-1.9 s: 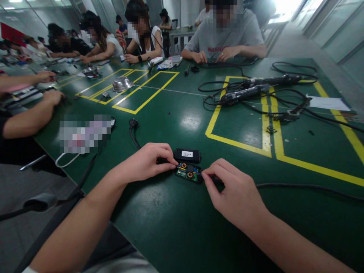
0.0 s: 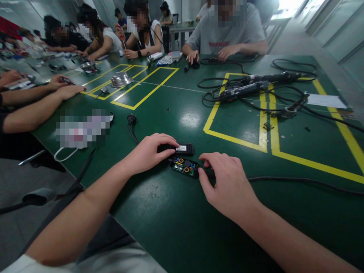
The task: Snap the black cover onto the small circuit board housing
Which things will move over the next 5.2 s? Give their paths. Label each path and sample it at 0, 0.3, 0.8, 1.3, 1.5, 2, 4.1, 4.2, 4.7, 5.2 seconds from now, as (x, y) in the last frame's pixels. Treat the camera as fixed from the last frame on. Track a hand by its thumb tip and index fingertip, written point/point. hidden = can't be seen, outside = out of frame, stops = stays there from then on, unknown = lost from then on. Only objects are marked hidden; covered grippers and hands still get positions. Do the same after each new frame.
black cover with white label: (181, 149) (181, 149) (182, 150) (185, 155) (186, 165) (183, 165) (186, 159) (184, 154) (183, 150) (183, 150)
left hand: (175, 151)/(180, 149) (174, 152)/(180, 148) (173, 153)/(180, 149) (176, 158)/(180, 149) (176, 168)/(183, 162) (174, 168)/(181, 159) (180, 163)/(186, 150) (179, 159)/(184, 148) (173, 165)/(171, 163) (170, 162)/(171, 164)
right hand: (201, 168)/(197, 163) (190, 174)/(194, 164) stops

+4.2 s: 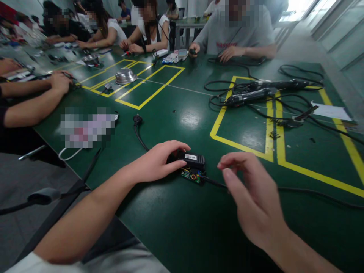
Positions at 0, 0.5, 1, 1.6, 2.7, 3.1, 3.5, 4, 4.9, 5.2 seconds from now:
black cover with white label: (191, 159) (190, 155) (190, 155) (190, 155) (191, 155) (191, 154) (194, 170) (192, 170) stops
left hand: (186, 163)/(191, 152) (179, 169)/(177, 166) (177, 166)/(178, 167) (175, 167)/(174, 167) (182, 155)/(191, 154) (185, 161)/(190, 147) (189, 177)/(195, 165) (99, 122)/(99, 118) (186, 175)/(195, 167) (184, 174)/(194, 165)
right hand: (229, 171)/(221, 169) (204, 178)/(201, 177) (209, 177)/(202, 175) (213, 179)/(207, 179) (210, 176)/(207, 182) (205, 177)/(208, 157) (202, 177)/(200, 167) (201, 178)/(200, 167) (201, 178)/(198, 169) (199, 179)/(196, 169)

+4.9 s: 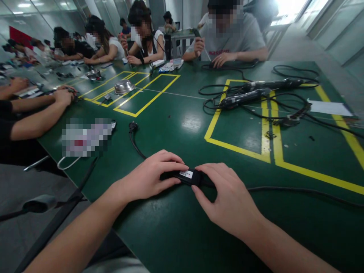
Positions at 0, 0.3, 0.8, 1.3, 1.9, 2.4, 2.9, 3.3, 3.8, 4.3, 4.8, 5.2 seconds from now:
black cover with white label: (187, 175) (185, 175) (183, 174) (179, 155) (183, 155) (183, 155) (183, 155) (183, 155) (183, 155) (178, 155) (179, 154) (184, 173)
left hand: (181, 181)/(190, 172) (179, 179)/(189, 170) (178, 180)/(186, 169) (173, 161)/(177, 152) (172, 172)/(171, 173) (169, 170)/(174, 170) (168, 171)/(171, 173) (167, 171)/(171, 173) (173, 161)/(184, 158) (171, 158)/(174, 157) (172, 159)/(173, 153) (175, 175)/(181, 166)
right hand: (197, 183)/(193, 173) (195, 184)/(192, 174) (193, 185)/(191, 173) (199, 180)/(199, 180) (199, 180)/(196, 181) (205, 178)/(198, 179) (204, 180)/(198, 181) (202, 179)/(200, 184) (203, 179)/(200, 183) (203, 180)/(201, 185) (204, 177)/(200, 175) (199, 181)/(195, 167)

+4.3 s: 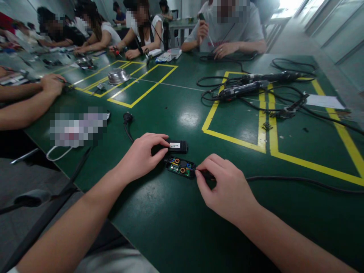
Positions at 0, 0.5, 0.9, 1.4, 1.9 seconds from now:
black cover with white label: (175, 146) (176, 146) (180, 163) (181, 163) (178, 148)
left hand: (168, 149)/(170, 148) (168, 150)/(170, 145) (171, 165)/(178, 157) (173, 166)/(180, 156) (171, 153)/(171, 147)
right hand: (200, 170)/(198, 176) (200, 167)/(196, 166) (195, 172)/(191, 158) (193, 171)/(191, 163) (194, 171)/(196, 162)

